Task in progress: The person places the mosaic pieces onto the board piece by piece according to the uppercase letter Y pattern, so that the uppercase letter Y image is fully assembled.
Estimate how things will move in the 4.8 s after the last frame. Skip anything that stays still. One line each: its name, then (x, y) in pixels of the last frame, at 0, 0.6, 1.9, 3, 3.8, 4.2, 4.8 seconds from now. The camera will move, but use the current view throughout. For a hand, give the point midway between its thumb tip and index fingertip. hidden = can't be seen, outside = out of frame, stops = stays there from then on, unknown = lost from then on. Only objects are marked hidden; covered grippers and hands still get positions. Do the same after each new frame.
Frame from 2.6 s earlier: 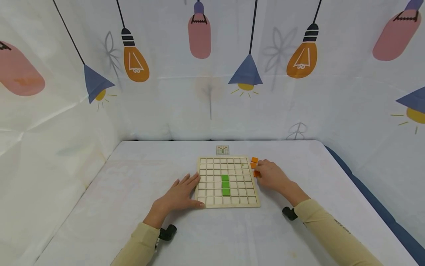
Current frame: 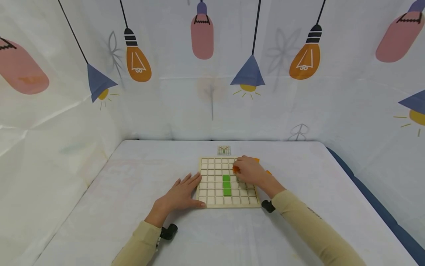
orange square mosaic tile: (236, 170) (233, 169) (217, 166) (211, 165) stops
right hand: (237, 172) (233, 171) (217, 168) (212, 167) (212, 167) (212, 167) (218, 170)

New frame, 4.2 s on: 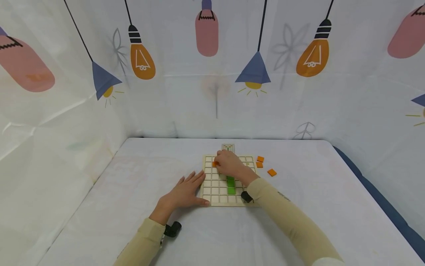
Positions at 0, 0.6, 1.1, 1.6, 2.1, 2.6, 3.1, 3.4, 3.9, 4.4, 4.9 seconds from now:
right hand: (216, 166) (222, 168) (230, 169) (240, 168) (248, 167) (255, 167) (260, 167) stops

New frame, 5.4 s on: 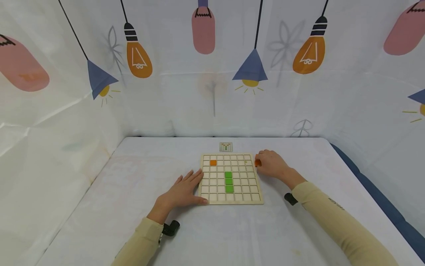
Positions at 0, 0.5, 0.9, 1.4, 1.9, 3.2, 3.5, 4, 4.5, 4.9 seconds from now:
orange square mosaic tile: (258, 163) (254, 162) (248, 162) (239, 163) (234, 164) (222, 167) stops
right hand: (260, 165) (256, 165) (250, 165) (241, 167) (236, 167) (223, 169) stops

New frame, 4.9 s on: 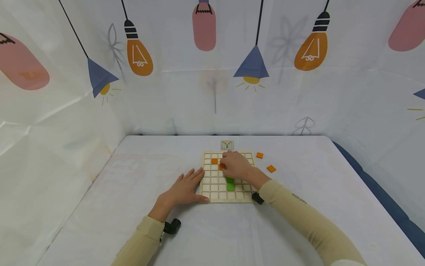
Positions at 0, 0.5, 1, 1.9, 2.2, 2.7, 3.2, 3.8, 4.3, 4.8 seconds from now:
right hand: (224, 168) (226, 169) (231, 168) (245, 167) (249, 168) (257, 168) (263, 170) (272, 172) stops

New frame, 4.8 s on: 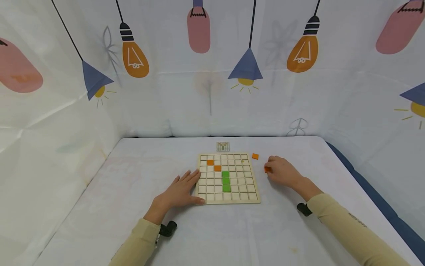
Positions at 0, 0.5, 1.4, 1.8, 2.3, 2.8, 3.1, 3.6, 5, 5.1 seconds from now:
orange square mosaic tile: (268, 170) (267, 170) (262, 168) (257, 167) (250, 165) (243, 165) (241, 165) (235, 166) (232, 167) (232, 167)
right hand: (269, 174) (269, 173) (263, 171) (259, 170) (252, 168) (245, 168) (241, 168) (237, 170) (232, 169) (232, 169)

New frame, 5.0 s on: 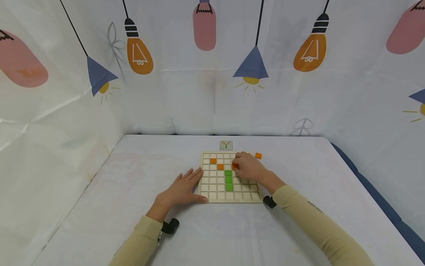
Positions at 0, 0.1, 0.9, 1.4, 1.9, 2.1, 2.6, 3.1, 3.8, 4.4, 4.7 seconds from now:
right hand: (235, 169) (235, 169) (235, 168) (239, 166) (245, 162) (247, 161) (253, 157) (259, 155) (260, 156) stops

